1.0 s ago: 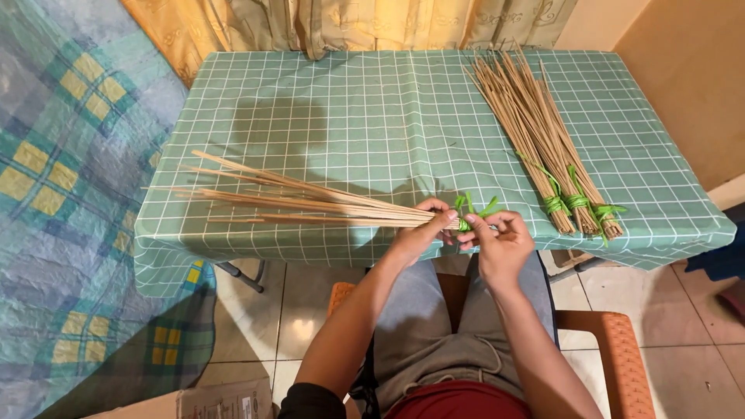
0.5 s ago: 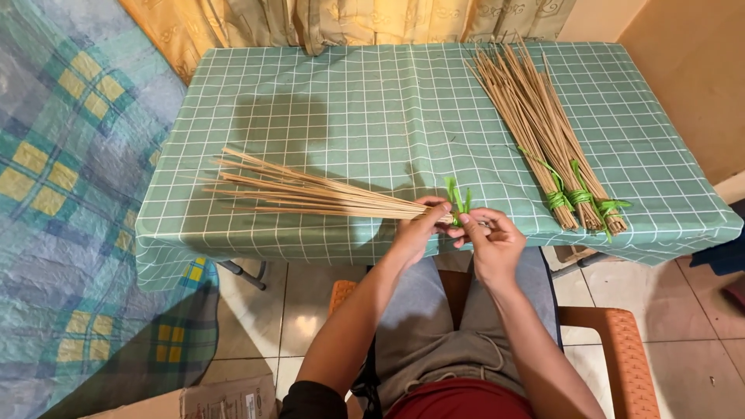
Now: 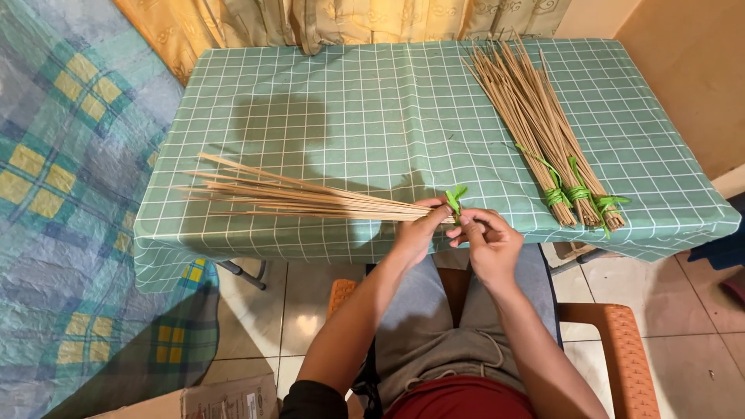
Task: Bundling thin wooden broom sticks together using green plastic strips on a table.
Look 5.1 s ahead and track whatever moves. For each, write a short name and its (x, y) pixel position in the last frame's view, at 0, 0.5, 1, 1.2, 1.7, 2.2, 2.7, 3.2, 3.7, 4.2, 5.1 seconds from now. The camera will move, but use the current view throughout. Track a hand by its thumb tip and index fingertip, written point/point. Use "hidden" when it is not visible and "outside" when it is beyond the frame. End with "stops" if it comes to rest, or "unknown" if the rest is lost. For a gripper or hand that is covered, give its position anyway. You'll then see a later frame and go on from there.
bundle of thin wooden sticks with green tie: (332, 201) (314, 202) (316, 203) (316, 203) (323, 184) (322, 184) (341, 164) (325, 181) (332, 180) (339, 176) (342, 175)
left hand: (457, 207)/(447, 200) (459, 213)/(459, 215) (460, 213)/(459, 219) (458, 210)/(459, 216) (463, 216)/(460, 223) (472, 228)/(467, 235) (456, 228)/(449, 223) (441, 207)/(434, 214) (446, 208)/(439, 213) (449, 207)/(445, 212) (451, 206)/(446, 211)
right hand: (465, 216)/(462, 213) (469, 217)/(479, 207) (467, 220)/(461, 214) (467, 223)/(462, 214) (468, 222)/(475, 211) (471, 234)/(468, 218) (468, 236)/(471, 240) (467, 222)/(476, 231) (472, 224)/(481, 231) stops

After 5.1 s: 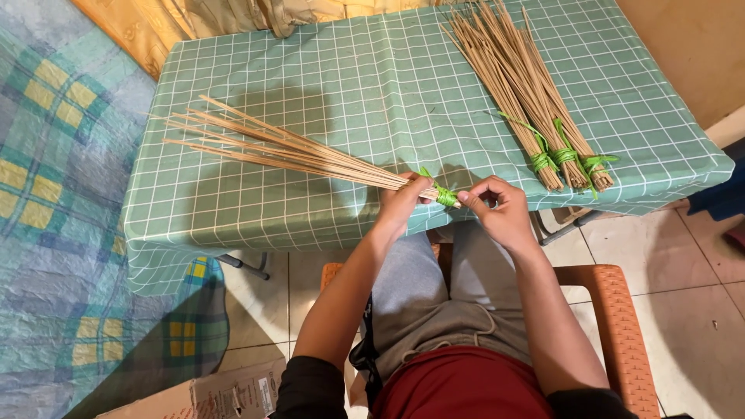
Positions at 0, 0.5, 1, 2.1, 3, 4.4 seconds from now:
bundle of thin wooden sticks with green tie: (319, 159) (314, 164) (318, 160) (305, 167) (303, 164) (307, 145)
left hand: (433, 181)/(429, 186) (426, 178)/(421, 184) (431, 182)/(427, 188) (420, 180)/(416, 186) stops
right hand: (457, 196)/(468, 202) (451, 191)/(461, 196) (458, 194)/(467, 199) (452, 191)/(461, 197) (447, 192)/(456, 198) (449, 198)/(442, 197)

